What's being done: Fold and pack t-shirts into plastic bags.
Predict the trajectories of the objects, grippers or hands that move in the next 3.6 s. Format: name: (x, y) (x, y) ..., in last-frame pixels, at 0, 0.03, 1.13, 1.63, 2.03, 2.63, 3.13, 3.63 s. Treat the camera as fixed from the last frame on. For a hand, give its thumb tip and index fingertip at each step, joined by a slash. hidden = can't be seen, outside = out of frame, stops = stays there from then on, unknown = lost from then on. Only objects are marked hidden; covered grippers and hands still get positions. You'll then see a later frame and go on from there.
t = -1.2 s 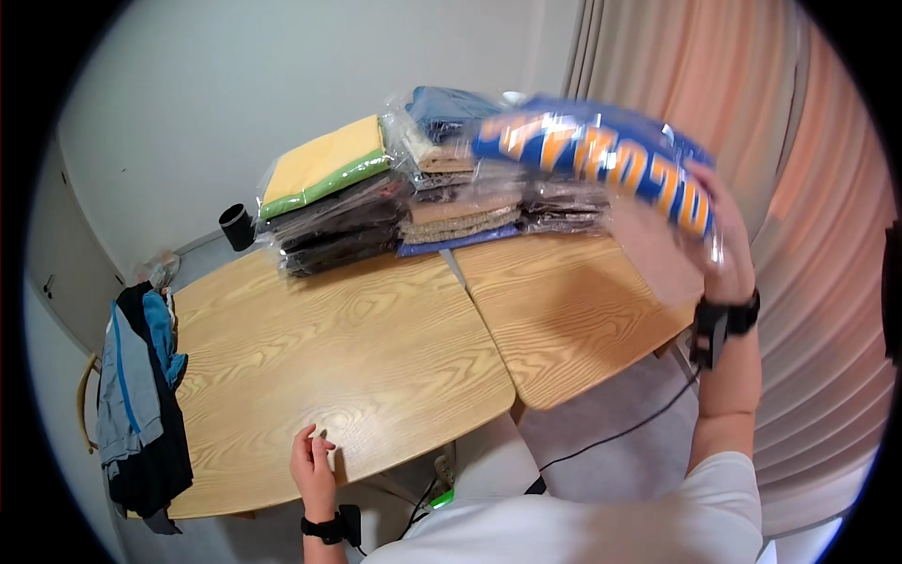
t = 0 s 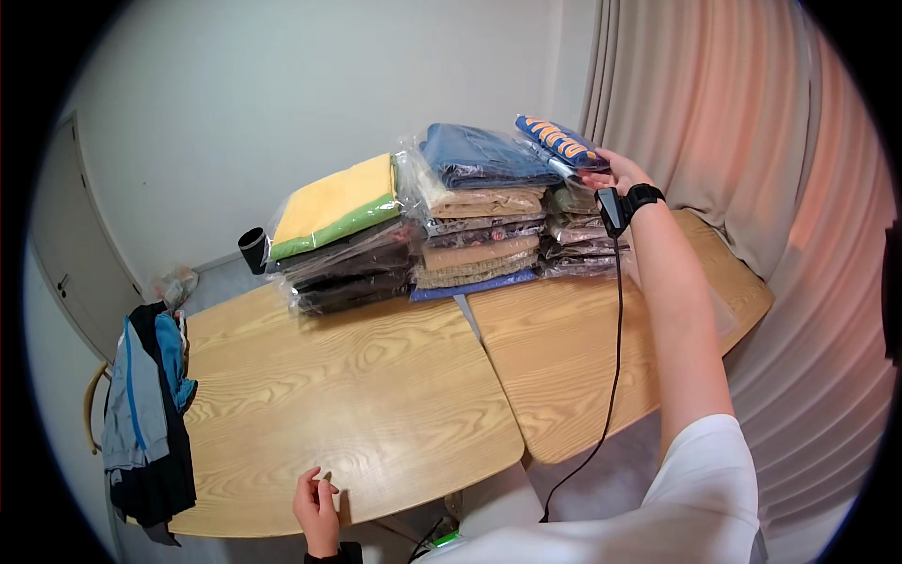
left hand: (321, 483)/(320, 472) (321, 483)/(320, 472) (332, 481)/(326, 470) (330, 509)/(336, 509) (353, 521)/(358, 527) (368, 524)/(363, 523) (361, 515)/(358, 516) (353, 510)/(352, 512)
right hand: (595, 146)/(588, 157) (595, 147)/(588, 158) (599, 278)/(591, 284) (580, 402)/(589, 384) (576, 418)/(584, 392) (576, 419)/(583, 393) (568, 423)/(576, 399) (559, 417)/(568, 395)

